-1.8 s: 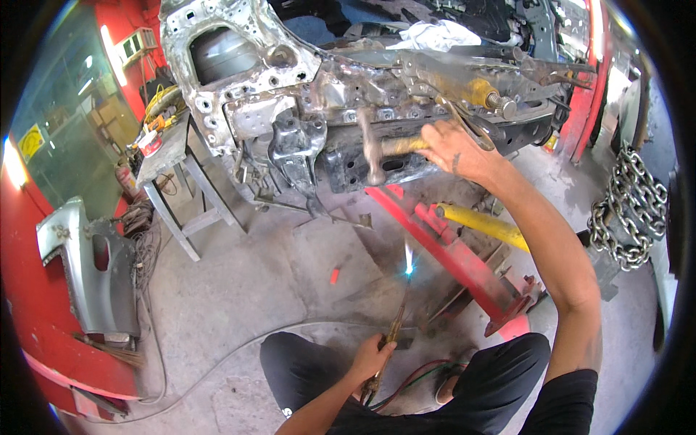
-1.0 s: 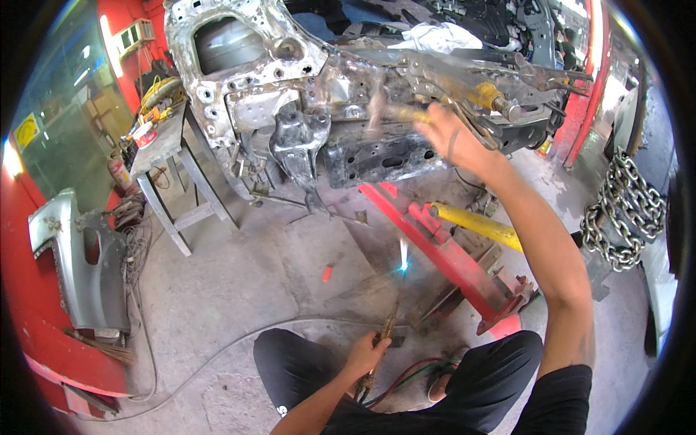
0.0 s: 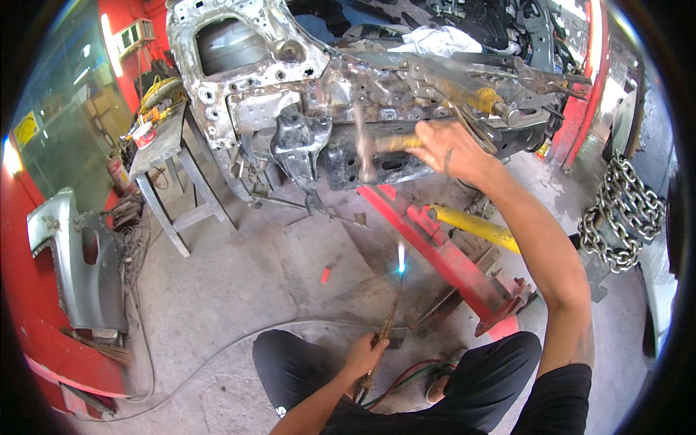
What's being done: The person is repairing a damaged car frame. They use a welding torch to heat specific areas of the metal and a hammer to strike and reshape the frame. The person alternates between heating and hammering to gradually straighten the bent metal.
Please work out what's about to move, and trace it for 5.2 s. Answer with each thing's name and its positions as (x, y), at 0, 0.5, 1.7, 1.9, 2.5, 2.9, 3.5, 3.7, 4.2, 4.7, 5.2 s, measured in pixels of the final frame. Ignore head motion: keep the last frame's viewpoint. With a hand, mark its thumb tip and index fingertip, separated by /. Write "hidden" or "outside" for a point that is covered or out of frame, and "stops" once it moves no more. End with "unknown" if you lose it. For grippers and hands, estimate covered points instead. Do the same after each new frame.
small hammer with yellow handle: (387, 144) (391, 116) (406, 158) (415, 116) (408, 138) (441, 209) (408, 326) stops
brass welding torch: (384, 335) (384, 338) (386, 333) (388, 335) (387, 333) (385, 335) (375, 334) (380, 335) (383, 330) (402, 323) (433, 317)
left hand: (387, 340)/(379, 342) (388, 340)/(380, 342) (390, 340)/(382, 342) (392, 343)/(383, 342) (392, 342)/(382, 343) (387, 341)/(378, 344) (378, 338)/(370, 341) (377, 338)/(371, 342) (387, 335)/(379, 338) (408, 327)/(401, 326) (420, 310)/(420, 313)
right hand: (413, 141)/(429, 129) (406, 135)/(428, 131) (433, 152)/(444, 134) (439, 134)/(453, 122) (441, 142)/(443, 123) (449, 227)/(464, 216) (398, 329)/(400, 322) (398, 318)/(394, 312) (392, 359)/(390, 344) (381, 389)/(401, 347) (415, 385)/(439, 345)

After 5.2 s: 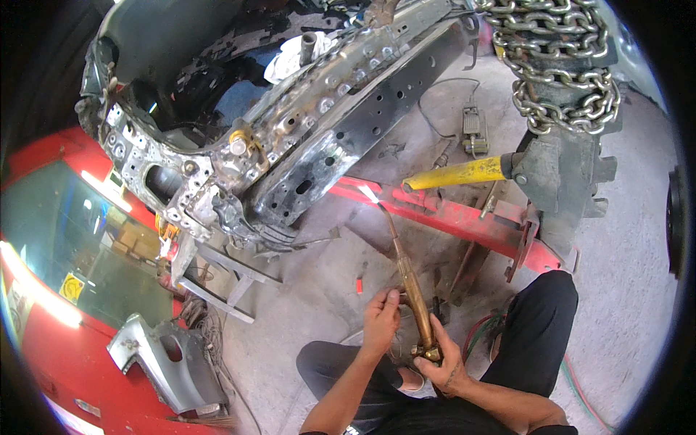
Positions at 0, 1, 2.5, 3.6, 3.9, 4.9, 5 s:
brass welding torch: (413, 291) (464, 221) (437, 256) (461, 242) (460, 243) (453, 248) (454, 247)
thin welding filler rod: (368, 324) (331, 201) (395, 307) (407, 312) (406, 314) (399, 318) (399, 318)
left hand: (394, 291)/(402, 292) (329, 224)/(337, 227) (414, 277)/(425, 281) (399, 316)/(405, 321) (400, 320)/(407, 323) (393, 327)/(401, 329) (392, 327)/(400, 329)
right hand: (418, 363)/(435, 316) (475, 308)/(483, 253) (453, 327)/(459, 278) (464, 309)/(475, 264) (465, 309)/(475, 267) (462, 311)/(468, 270) (461, 311)/(469, 267)

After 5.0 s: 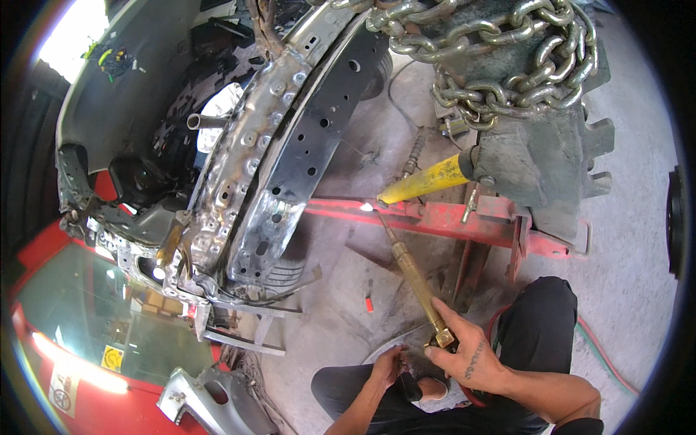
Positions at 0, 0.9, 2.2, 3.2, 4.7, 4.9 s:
brass welding torch: (416, 283) (413, 286) (434, 303) (425, 306) (413, 340) (414, 340)
thin welding filler rod: (405, 336) (390, 342) hidden hidden hidden hidden
left hand: (399, 347)/(408, 347) (399, 342)/(405, 338) (411, 284)/(429, 282) (405, 289)/(420, 286) (404, 327)/(417, 331) (408, 328)/(420, 332)
right hand: (432, 351)/(439, 300) (430, 349)/(434, 303) (537, 274)/(542, 251) (473, 333)/(476, 309) (424, 389)/(430, 349) (425, 389)/(430, 349)

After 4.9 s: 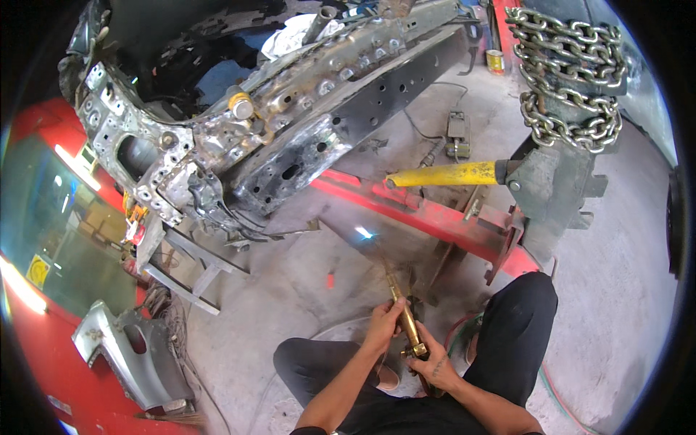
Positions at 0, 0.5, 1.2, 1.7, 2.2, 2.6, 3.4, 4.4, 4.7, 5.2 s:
brass welding torch: (403, 311) (401, 308) (421, 256) (426, 248) (434, 232) (444, 225) (420, 257) (346, 317) (340, 306) (315, 335)
thin welding filler rod: hidden hidden (372, 299) (383, 288) (382, 287) (366, 301) (383, 323) (351, 350) (346, 337) (324, 366)
left hand: (401, 298)/(408, 306) (396, 300)/(402, 305) (378, 298)/(377, 293) (386, 288)/(387, 285) (387, 288)/(387, 266) (366, 284)/(367, 275) (389, 283)/(399, 282) (332, 297)/(338, 304) (320, 283)/(325, 289) (305, 320)/(311, 326)
right hand: (409, 361)/(417, 323) (408, 357)/(416, 319) (433, 303)/(435, 267) (438, 299)/(441, 263) (445, 285)/(450, 249) (456, 286)/(461, 246) (434, 308)/(436, 268) (418, 306)/(412, 280) (414, 288)/(412, 278) (443, 294)/(440, 298)

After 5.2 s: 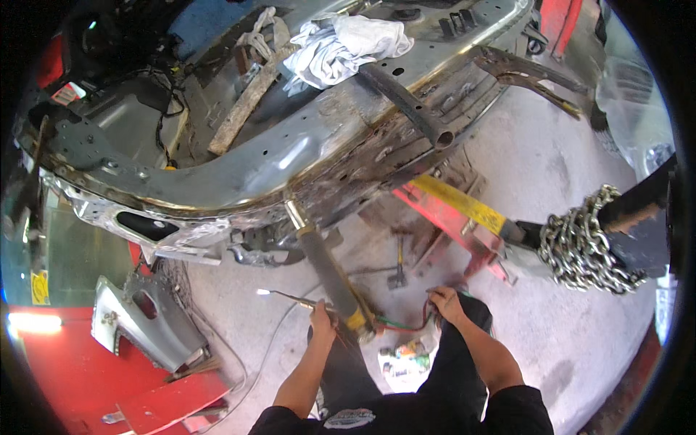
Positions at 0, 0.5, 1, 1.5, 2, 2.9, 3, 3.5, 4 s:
brass welding torch: (332, 312) (318, 344) (303, 329) (308, 337) (319, 341) (301, 317) (306, 321) (298, 320) (304, 325)
ball-peen hammer with long dark metal handle: (398, 98) (398, 98) (398, 98) (398, 98) (350, 46) (433, 12) (500, 54) (401, 271) (328, 198)
crumpled white rag: (346, 48) (346, 48) (346, 48) (332, 47) (284, 67) stops
left hand: (322, 300)/(328, 304) (294, 330)/(302, 336) (281, 314)/(290, 320) (283, 327)/(293, 332) (285, 336)/(296, 341) (279, 304)/(287, 309) (280, 305)/(288, 311) (275, 304)/(284, 310) (274, 307)/(283, 312)
right hand: (432, 295)/(429, 294) (489, 161)/(471, 160) (408, 126)/(422, 114) (378, 59)/(382, 47) (368, 86)/(366, 65) (456, 93)/(475, 89) (470, 169)/(491, 112) (421, 216)/(418, 233) (377, 161)/(373, 167)

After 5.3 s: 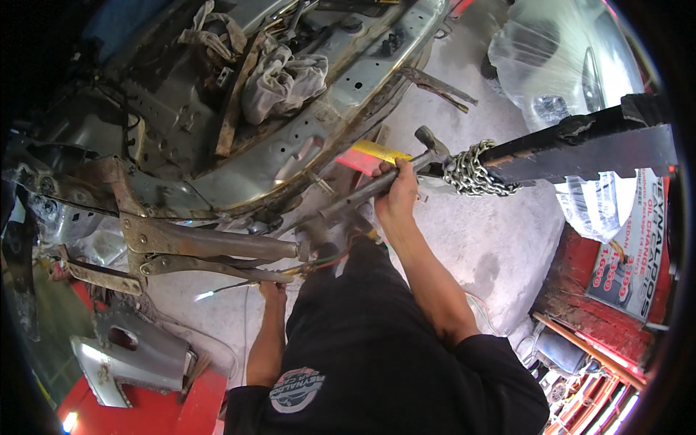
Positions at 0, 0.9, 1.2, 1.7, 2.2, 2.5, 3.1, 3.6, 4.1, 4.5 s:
ball-peen hammer with long dark metal handle: (381, 183) (376, 183) (362, 175) (355, 176) (387, 185) (370, 174) (393, 162) (387, 160) (386, 149) (389, 161)
right hand: (396, 158)/(390, 163) (387, 155)/(383, 161) (373, 149)/(369, 155) (369, 148)/(364, 153) (404, 159)/(395, 162) (383, 147)/(376, 153) (408, 136)/(399, 142) (402, 136)/(395, 142) (400, 124)/(395, 130) (402, 136)/(395, 142)

